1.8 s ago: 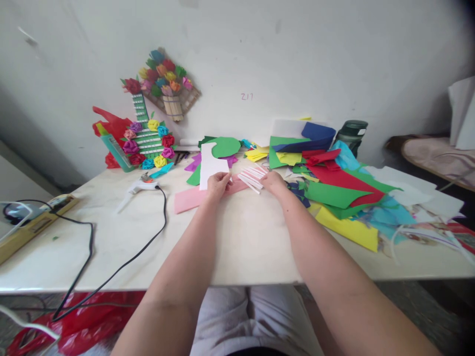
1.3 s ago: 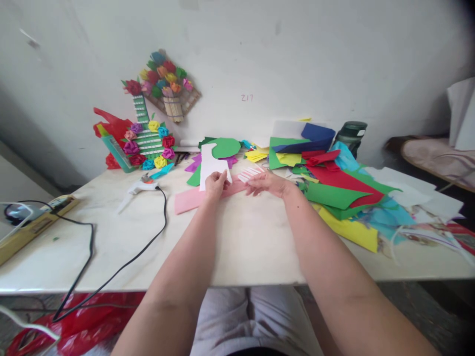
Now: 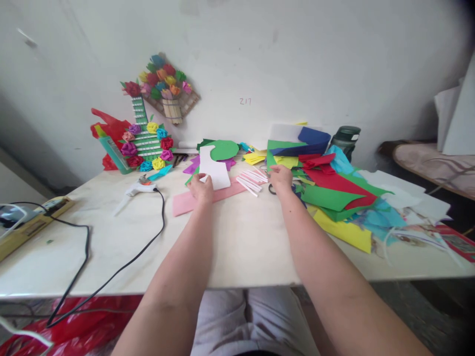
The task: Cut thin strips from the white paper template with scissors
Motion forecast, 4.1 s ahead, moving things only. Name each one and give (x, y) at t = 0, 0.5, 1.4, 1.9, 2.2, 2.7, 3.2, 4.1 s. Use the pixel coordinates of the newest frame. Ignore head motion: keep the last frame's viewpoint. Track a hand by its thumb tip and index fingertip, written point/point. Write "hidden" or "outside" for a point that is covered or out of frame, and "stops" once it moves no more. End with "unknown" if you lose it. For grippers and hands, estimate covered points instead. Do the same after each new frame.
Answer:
white paper template: (212, 168) (212, 168) (214, 167) (206, 155) (213, 149) (206, 163) (205, 163) (198, 166)
left hand: (208, 177)/(205, 176) (212, 185)/(199, 181) (208, 175)/(205, 178) (220, 172)/(217, 175) (233, 178)/(232, 175) (229, 179)/(231, 180) (233, 179)/(234, 179) (225, 171)/(230, 172)
right hand: (270, 173)/(268, 168) (271, 174)/(267, 170) (233, 192)/(229, 187) (237, 175)/(236, 180) (237, 176)/(238, 184) (242, 176)/(240, 178) (244, 174)/(240, 168) unknown

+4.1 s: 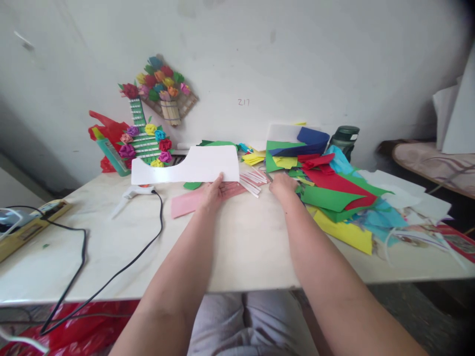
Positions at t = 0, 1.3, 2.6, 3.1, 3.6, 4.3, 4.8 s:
white paper template: (197, 167) (194, 166) (193, 167) (185, 170) stops
black-handled scissors: hidden (247, 177) (247, 178) (237, 184) (232, 187) stops
left hand: (224, 173)/(228, 173) (221, 171)/(223, 171) (220, 172)/(222, 171) (213, 170)/(215, 171) stops

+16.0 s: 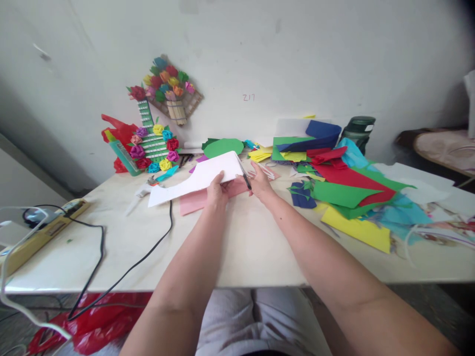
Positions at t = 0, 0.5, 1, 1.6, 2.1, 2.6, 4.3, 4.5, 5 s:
white paper template: (203, 175) (205, 174) (206, 174) (205, 175) (205, 175) (208, 174) (179, 169) (176, 169) (223, 159)
black-handled scissors: (245, 175) (246, 175) (247, 175) (247, 175) (247, 175) (251, 175) (235, 184) (240, 179) (265, 169)
left hand: (223, 172)/(220, 169) (225, 172)/(222, 169) (227, 173)/(225, 169) (226, 173)/(223, 169) (226, 173)/(223, 169) (229, 174)/(227, 168) (214, 168)/(213, 165) (211, 167)/(210, 166) (231, 179)/(229, 170)

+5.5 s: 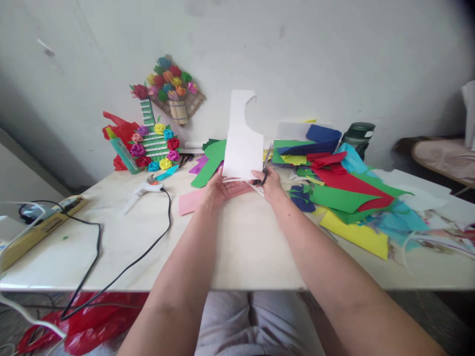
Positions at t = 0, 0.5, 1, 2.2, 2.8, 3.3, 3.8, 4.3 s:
white paper template: (242, 140) (239, 138) (218, 134) (238, 144) (238, 147) stops
black-handled scissors: (265, 171) (256, 171) (254, 178) (253, 189) (253, 189) (252, 190) (255, 188) (257, 190)
left hand: (224, 169)/(231, 171) (227, 169)/(227, 172) (212, 168)/(211, 170) (220, 170)/(220, 172) (220, 171)/(219, 172) (219, 172)/(219, 172) (220, 172)/(218, 173) (215, 171)/(213, 174)
right hand: (252, 169)/(257, 170) (243, 173)/(250, 170) (250, 180)/(255, 186) (246, 196)/(253, 196) (245, 197)/(251, 196) (245, 197)/(250, 196) (247, 195)/(251, 195) (249, 199)/(253, 197)

